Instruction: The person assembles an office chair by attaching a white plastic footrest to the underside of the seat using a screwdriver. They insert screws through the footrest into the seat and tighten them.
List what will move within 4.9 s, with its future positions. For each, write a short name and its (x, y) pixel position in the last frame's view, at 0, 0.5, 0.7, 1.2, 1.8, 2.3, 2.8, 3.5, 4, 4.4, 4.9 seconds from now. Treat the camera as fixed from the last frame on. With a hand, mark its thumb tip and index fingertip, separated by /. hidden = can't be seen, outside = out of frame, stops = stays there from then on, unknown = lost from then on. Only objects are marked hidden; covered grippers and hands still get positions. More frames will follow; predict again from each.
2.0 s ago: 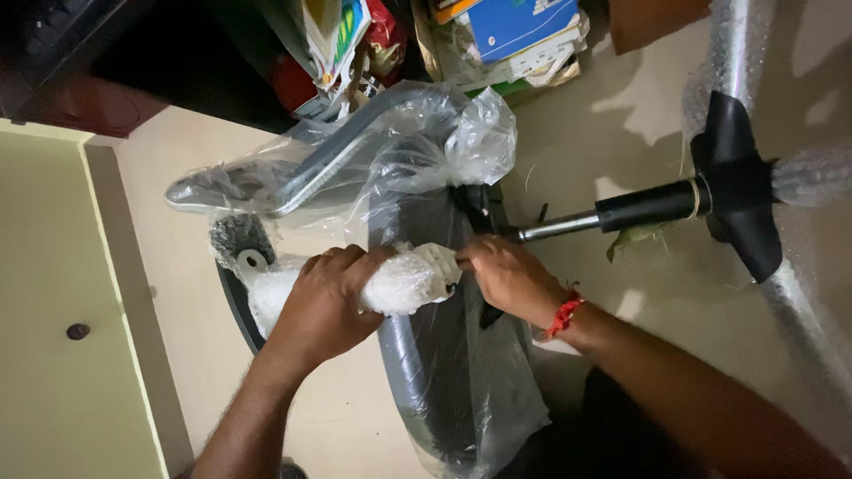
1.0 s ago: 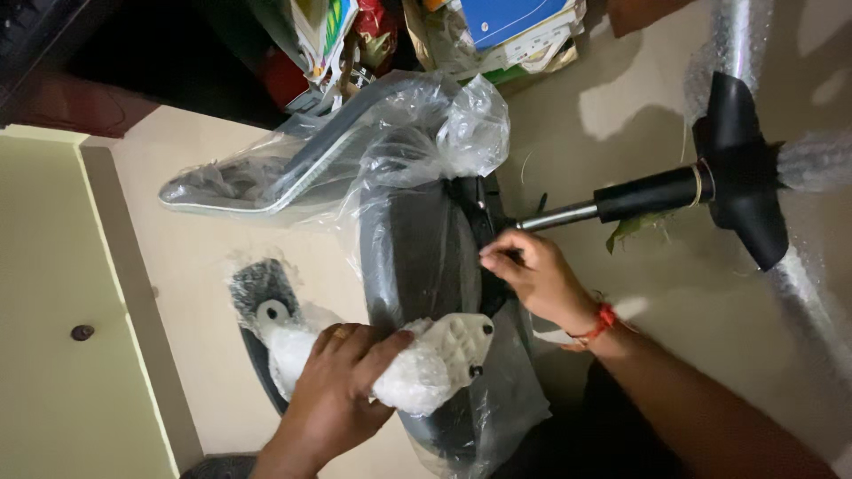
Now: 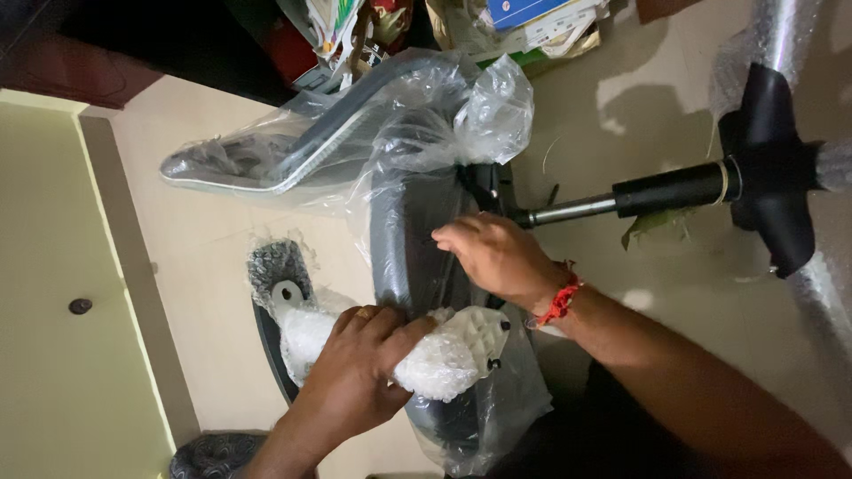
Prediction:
white bubble-wrapped chair armrest with black pad: (353, 343) (348, 345) (347, 345) (345, 347) (345, 344) (315, 312) (310, 287) (313, 286) (312, 285) (313, 282) (313, 278)
small black screw: (433, 239) hidden hidden hidden (460, 237) (471, 238) (444, 255) (432, 256) hidden hidden hidden
small black screw: (494, 363) (490, 363) (489, 364) (487, 366) (486, 361) (464, 312) (448, 299) (447, 300) (449, 299) (451, 294) (452, 289)
left hand: (406, 390)/(432, 320) (404, 389)/(429, 319) (401, 391)/(428, 319) (401, 387)/(428, 320) (400, 384)/(427, 316) (383, 344)/(393, 275) (364, 324)/(381, 261) (371, 323)/(381, 261) (371, 321)/(383, 260) (373, 317)/(385, 258) (373, 314)/(389, 253)
right hand: (450, 243)/(439, 233) (433, 254)/(429, 242) (427, 239)/(431, 239) (419, 239)/(426, 241) (468, 236)/(467, 232) (481, 243)/(483, 234) (465, 265)/(463, 253) (443, 264)/(440, 253) (463, 256)/(447, 252) (459, 266)/(450, 255) (454, 271)/(451, 254)

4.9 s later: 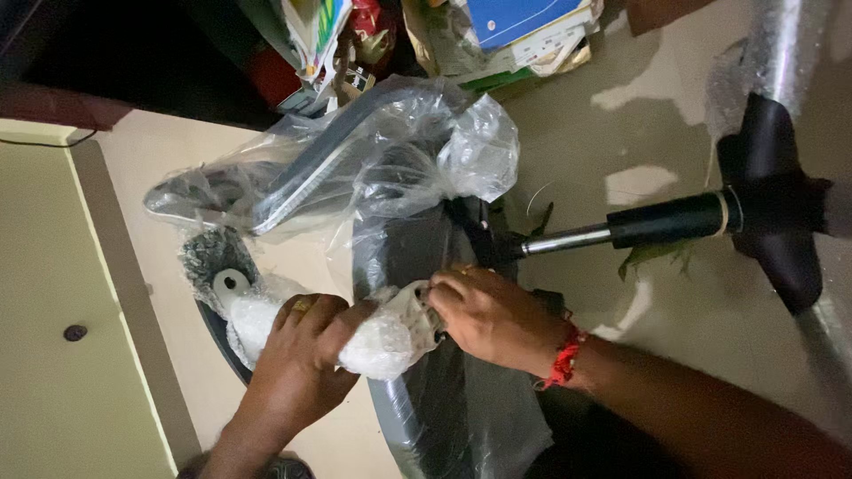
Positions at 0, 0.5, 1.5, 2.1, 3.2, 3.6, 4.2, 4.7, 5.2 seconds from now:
right hand: (442, 314)/(438, 297) (457, 298)/(438, 289) (423, 293)/(427, 287) (428, 298)/(429, 286) (433, 300)/(434, 275) (429, 295)/(432, 275) (446, 290)/(434, 276) (436, 291)/(431, 280) (442, 291)/(431, 271)

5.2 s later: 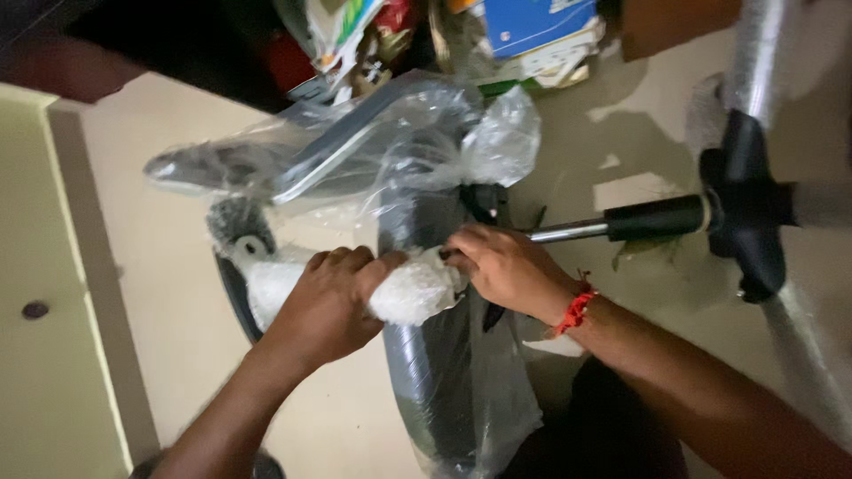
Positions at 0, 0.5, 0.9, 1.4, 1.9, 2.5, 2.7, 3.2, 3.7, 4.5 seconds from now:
small black screw: (446, 253) (446, 249) (457, 253) (472, 259) (471, 259) (471, 260) (472, 261) (473, 261) stops
right hand: (462, 263)/(454, 243) (452, 258)/(448, 239) (444, 250)/(460, 249) (464, 297)/(463, 284) (466, 297)/(468, 285) (465, 298)/(468, 283) (464, 296)/(465, 283) (460, 291)/(469, 289) (460, 288)/(467, 299) (484, 267)/(488, 259)

